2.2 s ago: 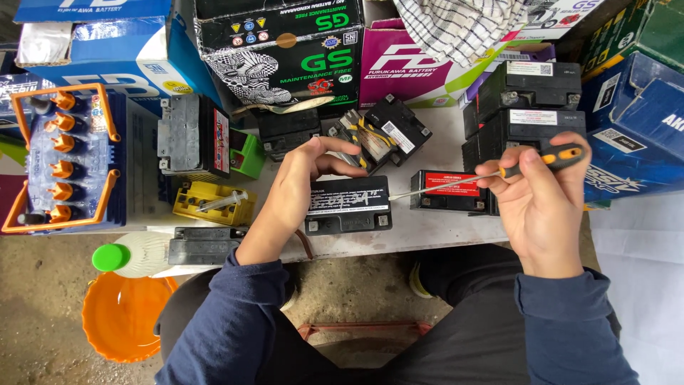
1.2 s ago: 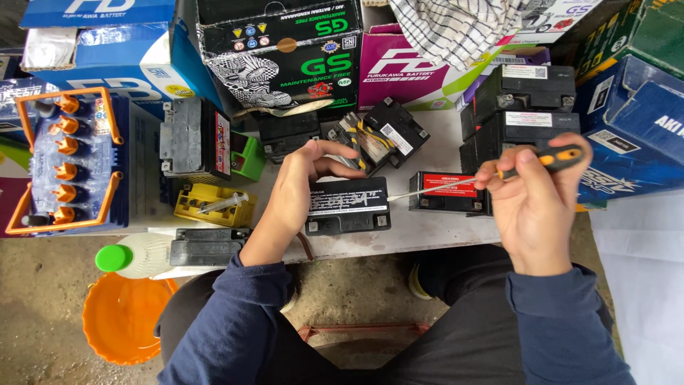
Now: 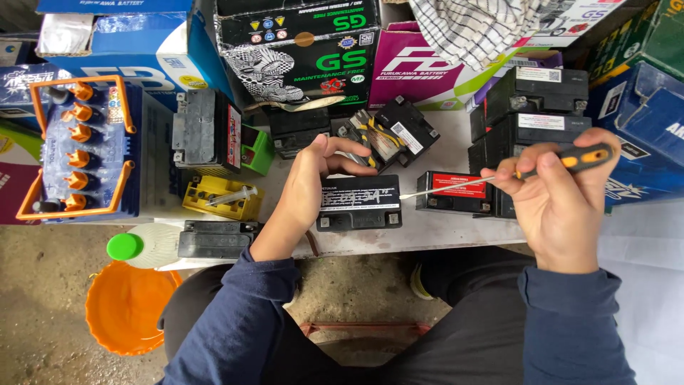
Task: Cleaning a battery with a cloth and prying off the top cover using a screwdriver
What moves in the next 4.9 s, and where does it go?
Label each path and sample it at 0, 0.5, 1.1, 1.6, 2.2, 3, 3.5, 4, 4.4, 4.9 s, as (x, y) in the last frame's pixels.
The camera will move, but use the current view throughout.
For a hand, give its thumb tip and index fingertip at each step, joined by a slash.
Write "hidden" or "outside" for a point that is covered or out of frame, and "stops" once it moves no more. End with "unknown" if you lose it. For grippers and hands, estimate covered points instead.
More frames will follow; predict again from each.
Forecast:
screwdriver with black and orange handle: (511, 175) (498, 181) (489, 182) (488, 179) (485, 178) (479, 184) (486, 184) (513, 183) (519, 188) (496, 190)
small black battery with white-lettered top strip: (358, 202) (360, 203) (360, 202) (361, 204) (362, 203) (386, 202) stops
left hand: (322, 137)/(368, 155) (324, 137)/(370, 156) (324, 138)/(370, 156) (327, 138)/(372, 156) (328, 141)/(372, 152) (394, 201)/(410, 198) (394, 203)/(410, 199) (390, 200)/(414, 193) (386, 200)/(410, 195) (380, 197)/(407, 194)
right hand: (542, 157)/(573, 148) (529, 163)/(552, 159) (521, 163)/(538, 162) (522, 157)/(537, 155) (522, 157)/(536, 152) (510, 161)/(521, 162) (520, 160)/(535, 158) (550, 164)/(579, 155) (552, 173)/(589, 165) (531, 175)/(549, 177)

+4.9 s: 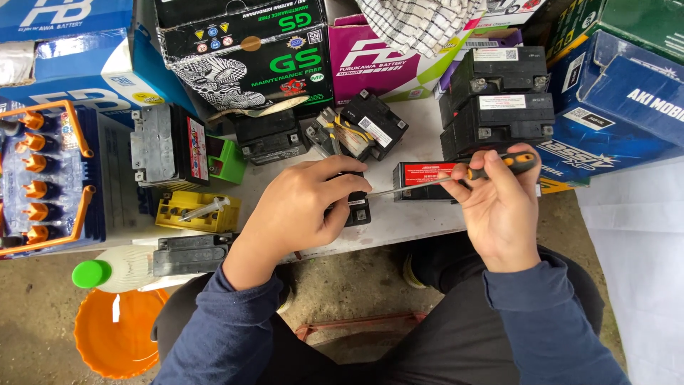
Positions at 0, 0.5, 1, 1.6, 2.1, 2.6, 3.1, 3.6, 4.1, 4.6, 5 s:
screwdriver with black and orange handle: (457, 178) (453, 183) (476, 182) (455, 179) (452, 176) (462, 169) (480, 167) (469, 186) (458, 212) (444, 262) (443, 244)
small black battery with white-lettered top strip: (345, 200) (345, 200) (348, 201) (344, 203) (346, 202) (350, 202) (346, 201) (343, 202) (333, 210) stops
left hand: (339, 198)/(365, 191) (340, 197)/(366, 194) (331, 191)/(364, 177) (336, 196)/(368, 188) (342, 200)/(365, 193) (345, 201)/(366, 192) (343, 199)/(364, 191) (341, 197)/(363, 193) (352, 195)/(362, 193) (353, 197)/(366, 200) (352, 197)/(365, 200)
right hand: (490, 159)/(506, 159) (482, 165)/(497, 167) (511, 166)/(544, 157) (484, 161)/(506, 154) (480, 157)/(497, 152) (491, 147)/(513, 142) (516, 149)/(549, 137) (509, 171)/(534, 163) (497, 213)/(510, 210) (466, 290)/(472, 251) (465, 270)/(460, 239)

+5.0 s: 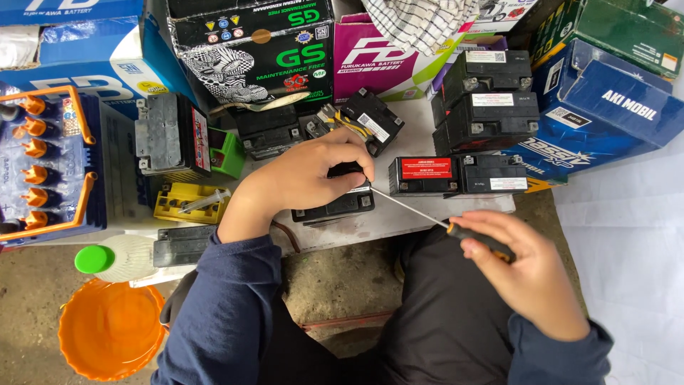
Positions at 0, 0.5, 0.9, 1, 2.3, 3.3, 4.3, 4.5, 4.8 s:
screwdriver with black and orange handle: (444, 225) (455, 228) (447, 237) (444, 238) (443, 234) (448, 231) (445, 252) stops
right hand: (465, 247)/(460, 219) (480, 250)/(463, 222) (474, 259)/(458, 232) (470, 261)/(454, 234) (466, 257)/(449, 230) (478, 250)/(457, 225) (474, 281)/(458, 253) stops

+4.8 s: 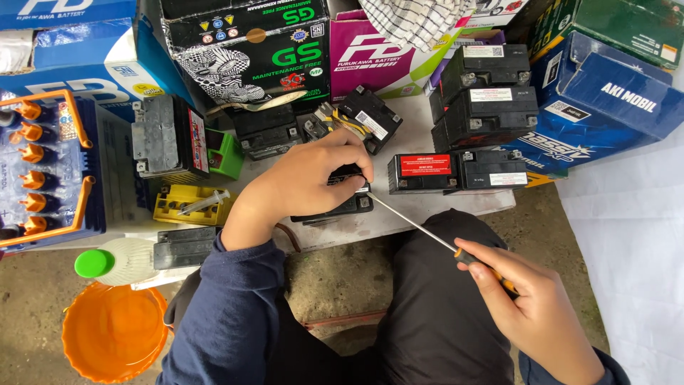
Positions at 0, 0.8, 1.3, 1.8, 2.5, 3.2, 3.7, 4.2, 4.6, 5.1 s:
screwdriver with black and orange handle: (446, 245) (438, 238) (457, 232) (454, 231) (441, 212) (432, 206) (427, 219) (417, 223) (408, 245) (400, 266)
small black battery with white-lettered top strip: (338, 198) (337, 197) (337, 197) (337, 197) (337, 197) (330, 190) (331, 194) (323, 193) (329, 193) (331, 200)
left hand: (357, 181)/(369, 182) (356, 181)/(368, 182) (357, 181)/(368, 183) (357, 180)/(368, 181) (356, 180)/(369, 182) (340, 225)/(336, 160) (343, 234)/(312, 132) (322, 226)/(300, 130) (370, 226)/(312, 150) (350, 237)/(335, 153)
right hand: (475, 272)/(459, 244) (468, 263)/(452, 237) (485, 258)/(469, 231) (485, 254)/(467, 228) (463, 227)/(441, 208) (445, 219)/(428, 203) (436, 233)/(419, 215) (423, 235)/(411, 217) (411, 258)/(401, 236) (406, 286)/(395, 255)

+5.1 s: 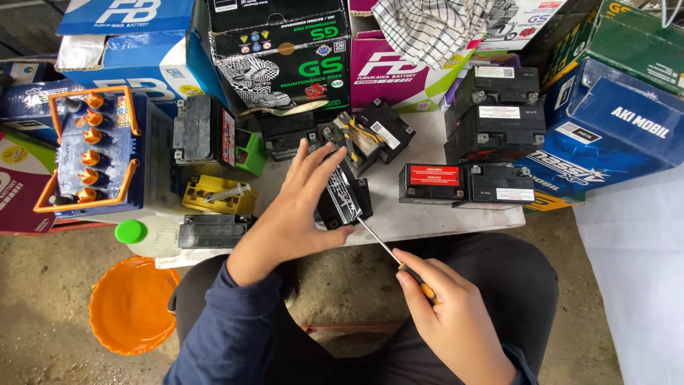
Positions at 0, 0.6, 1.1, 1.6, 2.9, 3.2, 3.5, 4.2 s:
screwdriver with black and orange handle: (398, 261) (424, 247) (415, 233) (396, 249) (379, 250) (382, 250) (376, 254) (380, 241)
left hand: (354, 230)/(346, 152) (355, 219)/(343, 166) (337, 223)/(333, 157) (319, 224)/(332, 177) (325, 217)/(328, 181) (324, 217)/(325, 179) (319, 220)/(321, 178) (317, 218)/(319, 178)
right hand: (402, 279)/(394, 251) (434, 265)/(418, 242) (427, 249)/(410, 229) (410, 269)/(394, 244) (386, 266)/(379, 243) (391, 266)/(386, 249) (389, 275)/(383, 257) (387, 256)/(383, 240)

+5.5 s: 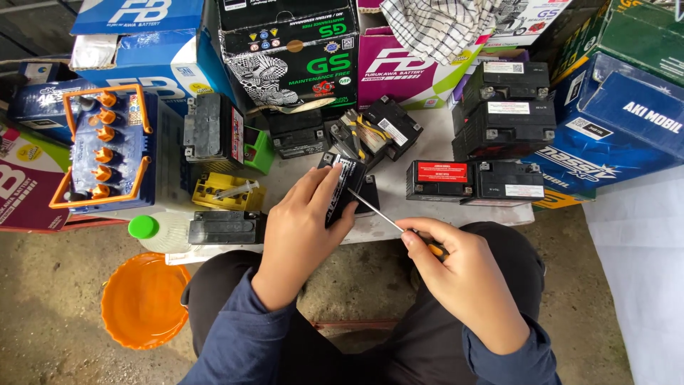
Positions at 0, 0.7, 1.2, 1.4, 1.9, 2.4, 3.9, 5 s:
screwdriver with black and orange handle: (399, 227) (402, 219) (401, 248) (394, 264) (391, 264) (402, 255) (384, 257) (384, 264)
small black battery with white-lettered top strip: (341, 186) (340, 190) (340, 191) (340, 191) (334, 187) (332, 189) (330, 191) (326, 190)
left hand: (348, 202)/(338, 166) (326, 197)/(337, 164) (332, 192)/(339, 167) (332, 193)/(338, 167) (331, 204)/(333, 169) (312, 224)/(324, 193) (312, 224)/(321, 198) (314, 224)/(308, 178)
right hand: (406, 238)/(395, 230) (412, 232)/(400, 219) (418, 269)/(405, 251) (415, 286)/(401, 265) (403, 278)/(391, 259) (414, 263)/(399, 252) (400, 274)/(388, 255) (400, 275)/(386, 263)

